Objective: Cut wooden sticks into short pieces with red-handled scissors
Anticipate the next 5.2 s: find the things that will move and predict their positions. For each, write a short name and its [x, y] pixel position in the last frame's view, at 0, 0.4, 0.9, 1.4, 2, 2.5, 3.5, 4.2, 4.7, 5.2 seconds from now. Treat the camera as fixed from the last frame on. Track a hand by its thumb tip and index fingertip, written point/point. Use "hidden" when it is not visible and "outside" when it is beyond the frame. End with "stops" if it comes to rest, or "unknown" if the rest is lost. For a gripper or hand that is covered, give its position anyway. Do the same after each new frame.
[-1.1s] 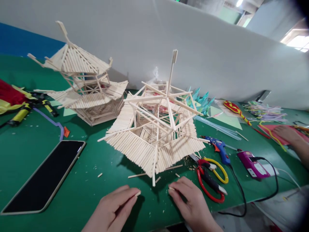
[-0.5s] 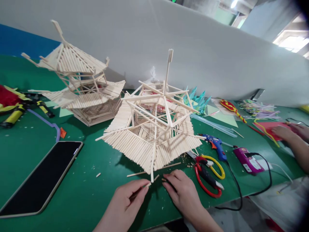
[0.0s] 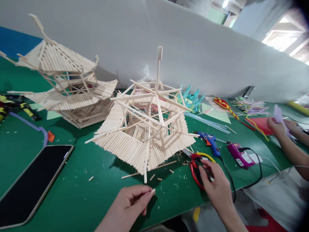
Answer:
red and yellow handled scissors: [199, 165] [199, 165] [199, 165] [199, 165] [199, 165] [199, 165] [199, 165] [199, 165] [199, 164] [207, 170]
short wooden stick: [153, 191] [148, 185] [152, 180] [160, 175] [160, 178] [159, 179] [160, 179] [156, 179] [155, 180] [156, 182]
short wooden stick: [160, 179] [160, 179] [163, 175] [162, 180] [162, 180] [162, 180] [162, 179] [165, 174] [166, 172] [166, 172]
left hand: [155, 190]/[153, 208] [152, 184]/[152, 196] [156, 180]/[156, 191] [162, 176]/[161, 187] [163, 181]/[164, 183] [162, 181]/[165, 185] [163, 177]/[161, 189] [159, 180]/[160, 187] [157, 183]/[159, 191] [158, 184]/[160, 191]
right hand: [198, 171]/[197, 165] [166, 180]/[163, 179] [163, 175]/[160, 175] [164, 179]/[162, 178] [163, 180]/[162, 176] [162, 181]/[160, 177] [161, 174]/[162, 181] [167, 175]/[162, 175] [208, 167]/[205, 158] [216, 171]/[211, 164]

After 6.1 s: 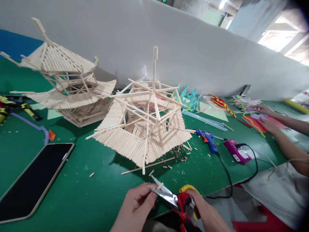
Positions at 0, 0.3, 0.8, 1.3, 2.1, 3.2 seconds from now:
red and yellow handled scissors: [182, 204] [181, 206] [173, 208] [172, 209] [168, 208] [169, 204]
short wooden stick: [160, 186] [159, 190] [151, 193] [150, 200] hidden hidden
left hand: [160, 190]/[164, 201] [157, 195]/[165, 203] [148, 199]/[153, 210] [149, 207]/[151, 222] unknown
right hand: [186, 219]/[180, 194] [185, 224]/[179, 199] [182, 223]/[174, 201] [174, 225]/[169, 204] [174, 210]/[168, 205] [173, 214]/[167, 203]

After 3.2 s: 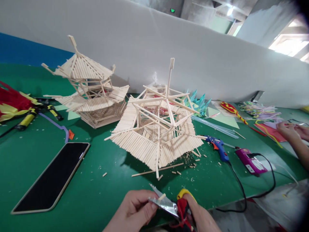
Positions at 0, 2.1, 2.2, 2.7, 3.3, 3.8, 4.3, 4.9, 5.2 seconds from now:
red and yellow handled scissors: [181, 211] hidden hidden hidden [192, 203] [194, 194] [214, 170] [212, 165] [212, 165]
short wooden stick: hidden [153, 198] [153, 198] [153, 192] [154, 185] [153, 179] stops

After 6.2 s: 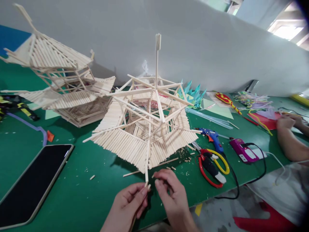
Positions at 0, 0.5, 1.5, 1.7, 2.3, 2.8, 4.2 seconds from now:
short wooden stick: [146, 186] [132, 180] [155, 186] [156, 187] [156, 187] [157, 187] [156, 181]
short wooden stick: [149, 187] [136, 182] hidden hidden hidden hidden hidden
short wooden stick: [154, 176] [155, 179] [158, 188] [158, 189] [159, 187] [159, 187] [162, 177]
left hand: [150, 187]/[149, 194] [137, 183]/[136, 187] [160, 187]/[157, 201] [158, 186]/[158, 205] [159, 187]/[158, 206] [159, 188]/[159, 202] [157, 182]/[152, 201]
right hand: [159, 180]/[155, 177] [156, 172]/[156, 173] [158, 189]/[155, 190] [159, 190]/[155, 190] [158, 189]/[155, 187] [159, 189]/[155, 188] [163, 174]/[160, 180]

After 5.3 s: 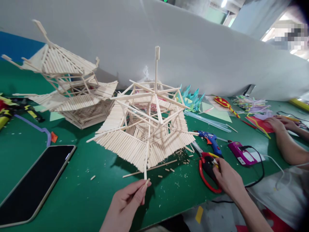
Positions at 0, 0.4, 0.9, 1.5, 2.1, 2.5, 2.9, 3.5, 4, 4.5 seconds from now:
red and yellow handled scissors: [207, 164] [220, 189] [203, 197] [180, 209] [176, 205] [177, 209] [176, 206] [178, 208] [177, 210] [189, 200]
short wooden stick: [147, 182] [157, 182] [156, 184] [156, 193] [151, 190] [151, 200] [152, 192] [152, 192] [150, 199] [140, 182]
left hand: [149, 186]/[151, 185] [158, 182]/[161, 193] [156, 188]/[154, 208] [154, 198]/[159, 211] [148, 196]/[153, 203] [152, 201]/[151, 224] [151, 196]/[154, 206] [152, 195]/[154, 208] [149, 199]/[151, 219] [143, 186]/[144, 203]
right hand: [215, 165]/[214, 163] [233, 199]/[223, 185] unknown

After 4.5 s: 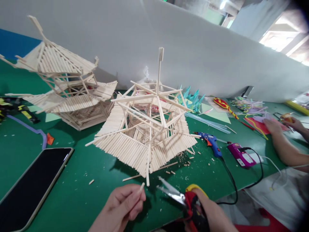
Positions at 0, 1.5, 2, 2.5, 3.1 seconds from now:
red and yellow handled scissors: [190, 203] [205, 165] [205, 165] [206, 164] [214, 173]
short wooden stick: [142, 187] hidden hidden [159, 202] [159, 184]

